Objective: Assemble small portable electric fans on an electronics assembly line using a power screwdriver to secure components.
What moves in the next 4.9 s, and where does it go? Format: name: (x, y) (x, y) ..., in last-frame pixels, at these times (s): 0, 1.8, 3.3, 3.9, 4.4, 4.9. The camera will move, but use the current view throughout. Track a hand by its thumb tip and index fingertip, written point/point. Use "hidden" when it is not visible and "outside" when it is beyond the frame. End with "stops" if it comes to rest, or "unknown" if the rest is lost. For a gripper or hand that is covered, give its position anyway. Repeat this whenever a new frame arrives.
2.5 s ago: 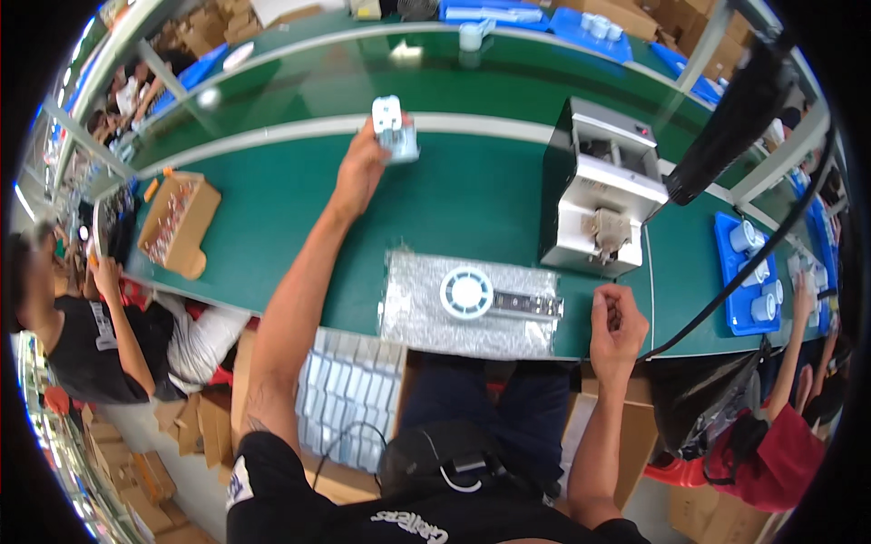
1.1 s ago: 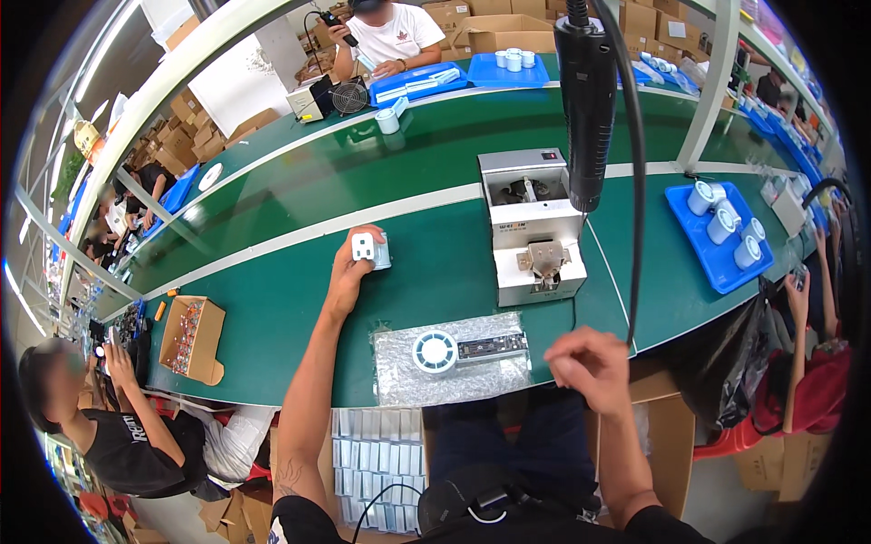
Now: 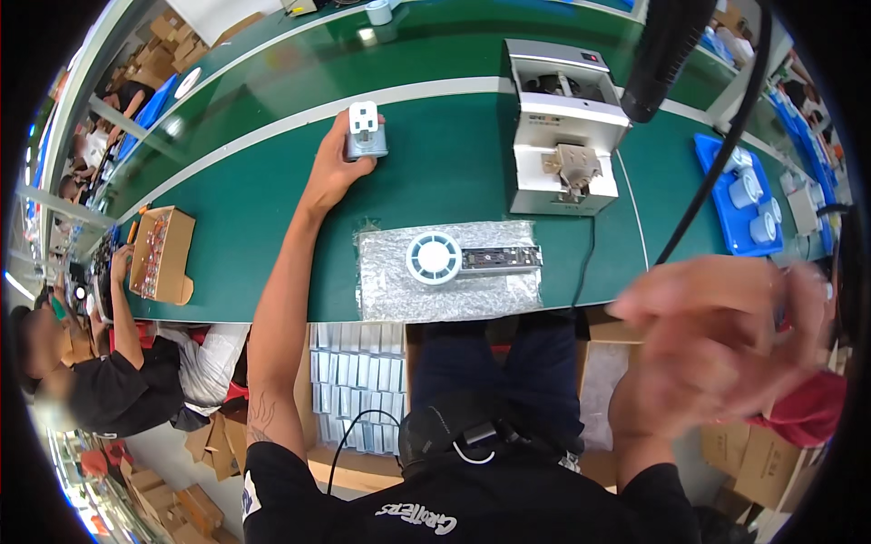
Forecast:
light blue fan housing with empty handle: (365, 132) (380, 116) (445, 141) stops
black electric screwdriver: (667, 52) (667, 52) (714, 29) (822, 163) (800, 165) (686, 163)
left hand: (377, 156)/(386, 114) (396, 148)/(393, 106) (464, 279)/(446, 228) (467, 277)/(447, 221) (469, 278)/(451, 221) (485, 263)/(481, 230)
right hand: (715, 353)/(750, 272) (554, 250)/(553, 245) (683, 33)/(681, 22) unknown

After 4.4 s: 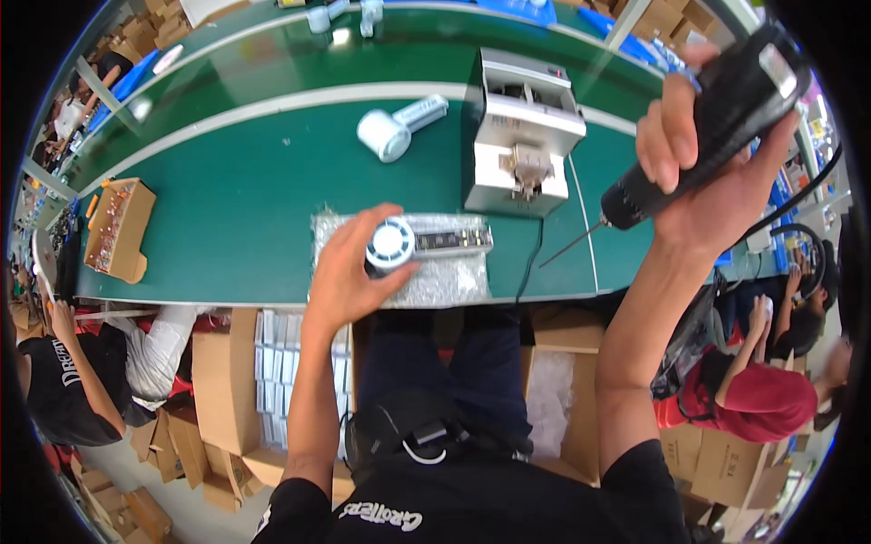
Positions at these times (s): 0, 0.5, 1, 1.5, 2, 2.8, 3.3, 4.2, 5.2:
black electric screwdriver: (710, 129) (617, 118) (526, 126) (496, 119) (487, 123) (447, 125) (459, 134) (600, 160) (645, 159)
left hand: (412, 268)/(397, 212) (428, 255)/(425, 222) (418, 253)/(417, 221) (426, 251)/(412, 220) (428, 249)/(406, 228) (429, 250)/(411, 221) (431, 249)/(415, 217) (373, 168)/(373, 151) (462, 203)/(463, 188)
right hand: (793, 128)/(674, 40) (718, 98)/(587, 26) (700, 65)/(526, 8) (635, 75)/(527, 48) (614, 71)/(522, 56) (546, 52)/outside (567, 64)/outside (776, 152)/(653, 52) (728, 175)/(640, 99)

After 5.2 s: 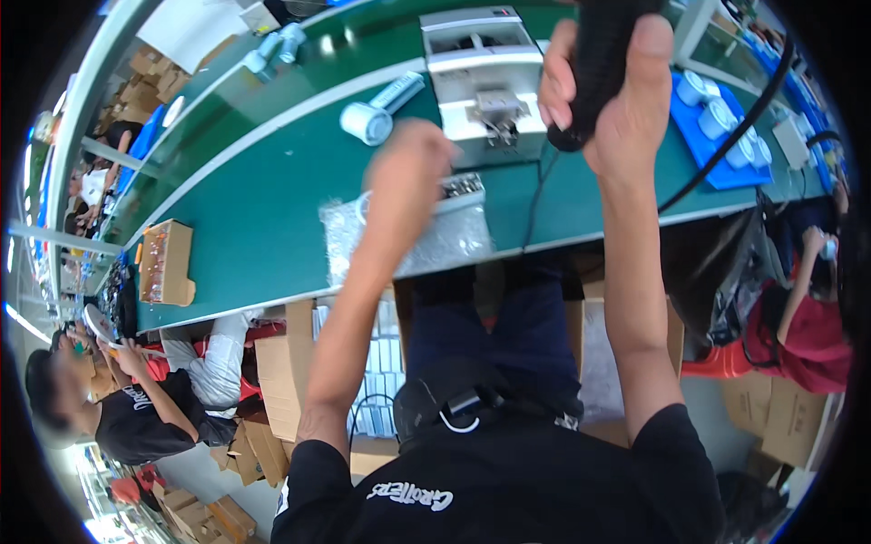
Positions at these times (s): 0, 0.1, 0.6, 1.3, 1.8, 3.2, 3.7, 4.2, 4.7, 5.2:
light blue handheld fan with orange battery: (442, 194) (442, 194) (442, 194) (442, 194) (442, 194) (419, 218) (409, 223) (412, 217) stops
black electric screwdriver: (599, 61) (597, 79) (599, 95) (611, 49) (501, 76) stops
black circuit board: (460, 188) (460, 188) (460, 188) (460, 188) (460, 188) (422, 213) (417, 224) (432, 223) (436, 215) (439, 203)
left hand: (449, 164)/(445, 149) (407, 132)/(402, 108) (476, 179)/(473, 174) (311, 101)/(283, 82) (327, 115)/(307, 106) (419, 247)/(392, 191) (404, 244)/(379, 189) (415, 227)/(416, 209) (420, 227)/(422, 197) (419, 230)/(419, 188)
right hand: (687, 40)/outside (727, 85)/outside (722, 103)/(622, 14) (676, 49)/(557, 7) (564, 153)/(546, 154) (466, 228)/(465, 194) (437, 246)/(440, 211) (441, 245)/(439, 208) (451, 231)/(454, 204) (463, 211)/(460, 194)

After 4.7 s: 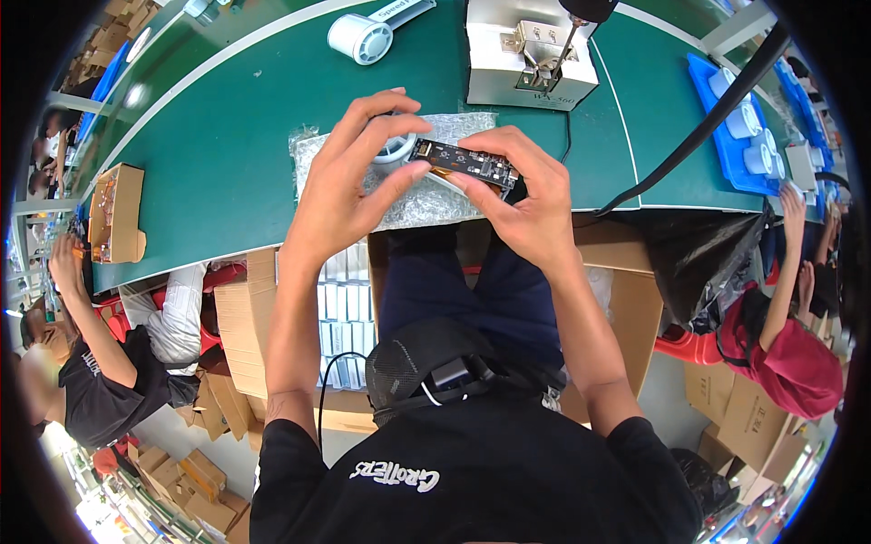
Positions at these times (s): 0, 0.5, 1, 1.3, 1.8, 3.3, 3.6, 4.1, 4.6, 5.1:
light blue handheld fan with orange battery: (415, 154) (414, 157) (418, 162) (412, 170) (418, 152) (413, 146) (414, 139) (412, 132) (411, 137) (303, 44)
black circuit board: (463, 162) (465, 145) (484, 141) (485, 140) (497, 140) (458, 147) (456, 141) (458, 135) (478, 144) (327, 20)
left hand: (418, 169)/(426, 132) (415, 172)/(424, 121) (418, 182)/(416, 130) (410, 187)/(409, 139) (407, 172)/(399, 120) (422, 162)/(417, 121) (423, 159)/(422, 127) (422, 155)/(420, 133) (434, 173)/(453, 139) (308, 84)/(305, 39)
right hand: (456, 178)/(466, 145) (474, 156)/(473, 135) (497, 139)/(495, 132) (496, 139)/(498, 129) (512, 149)/(513, 136) (483, 168)/(478, 142) (480, 166)/(471, 144) (483, 168)/(470, 144) (482, 177)/(471, 153) (505, 164)/(507, 141)

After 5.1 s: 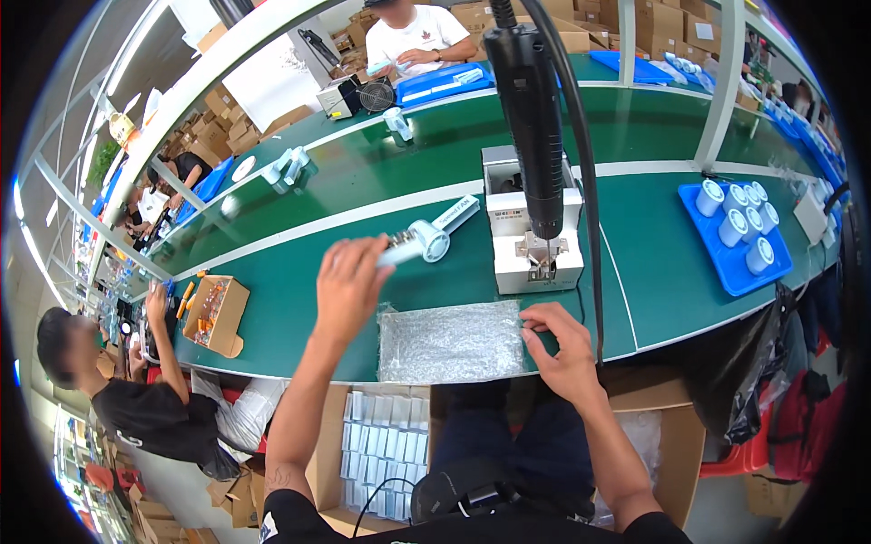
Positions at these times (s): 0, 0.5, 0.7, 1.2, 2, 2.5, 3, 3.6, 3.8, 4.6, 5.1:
light blue handheld fan with orange battery: (388, 253) (340, 192) (341, 192) (298, 224) stops
light blue fan housing with empty handle: (442, 230) (442, 230) (442, 230) (442, 230) (428, 229) (428, 211) (431, 225) (440, 231) (422, 206) stops
black electric screwdriver: (531, 125) (531, 125) (531, 125) (531, 125) (531, 125) (550, 131) (573, 161) (594, 131) (622, 127) (594, 121) (594, 125)
black circuit board: (401, 238) (357, 184) (357, 183) (307, 217) stops
left hand: (390, 270)/(388, 239) (356, 198)/(356, 181) (359, 194)/(358, 180) (408, 184)/(413, 190) (432, 258)/(422, 219) (429, 256)/(422, 198) (447, 277)/(444, 210) (449, 270)/(447, 212) (442, 243)/(425, 198) stops
right hand: (526, 334)/(525, 317) (523, 337)/(520, 329) (524, 338)/(522, 330) (522, 334)/(520, 327) (534, 331)/(536, 315) (538, 169)/(566, 129) (605, 162)/(563, 102) (544, 289)/(539, 277) (532, 301)/(527, 303) (522, 308)/(517, 308) (521, 308)/(518, 306)

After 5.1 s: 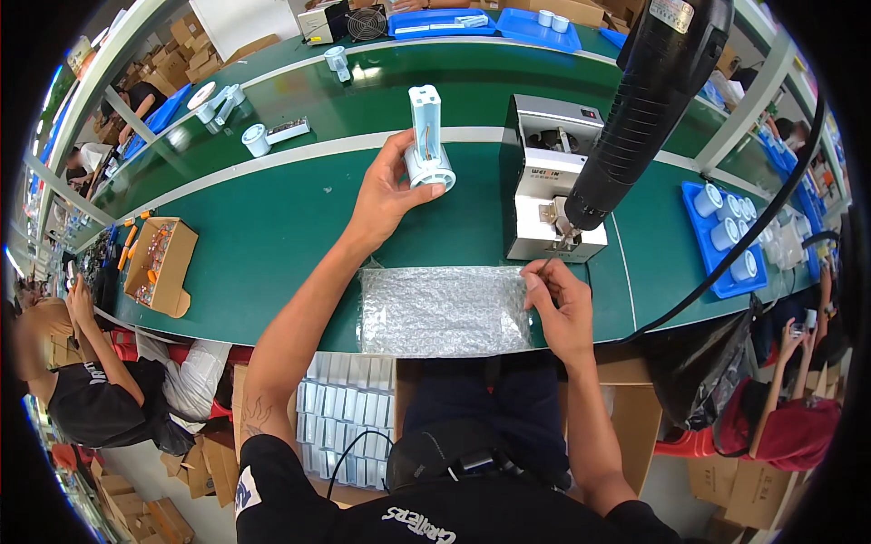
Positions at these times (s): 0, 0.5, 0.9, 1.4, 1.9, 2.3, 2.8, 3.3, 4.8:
light blue fan housing with empty handle: (429, 141) (470, 265) (501, 252) (504, 248) (516, 247) stops
black electric screwdriver: (646, 109) (589, 106) (677, 202) (641, 225) (622, 220) (622, 224) (617, 215) (621, 209) (629, 202)
left hand: (444, 188)/(427, 133) (442, 311)/(492, 256) (489, 305)/(522, 254) (510, 308)/(514, 257) stops
right hand: (529, 277)/(524, 274) (616, 165)/(617, 118) (809, 136)/(675, 65) (785, 164)/(647, 113) (757, 161)/(610, 126) (766, 170)/(613, 132) (765, 169)/(634, 138) (760, 173)/(650, 149) (760, 173)/(669, 154)

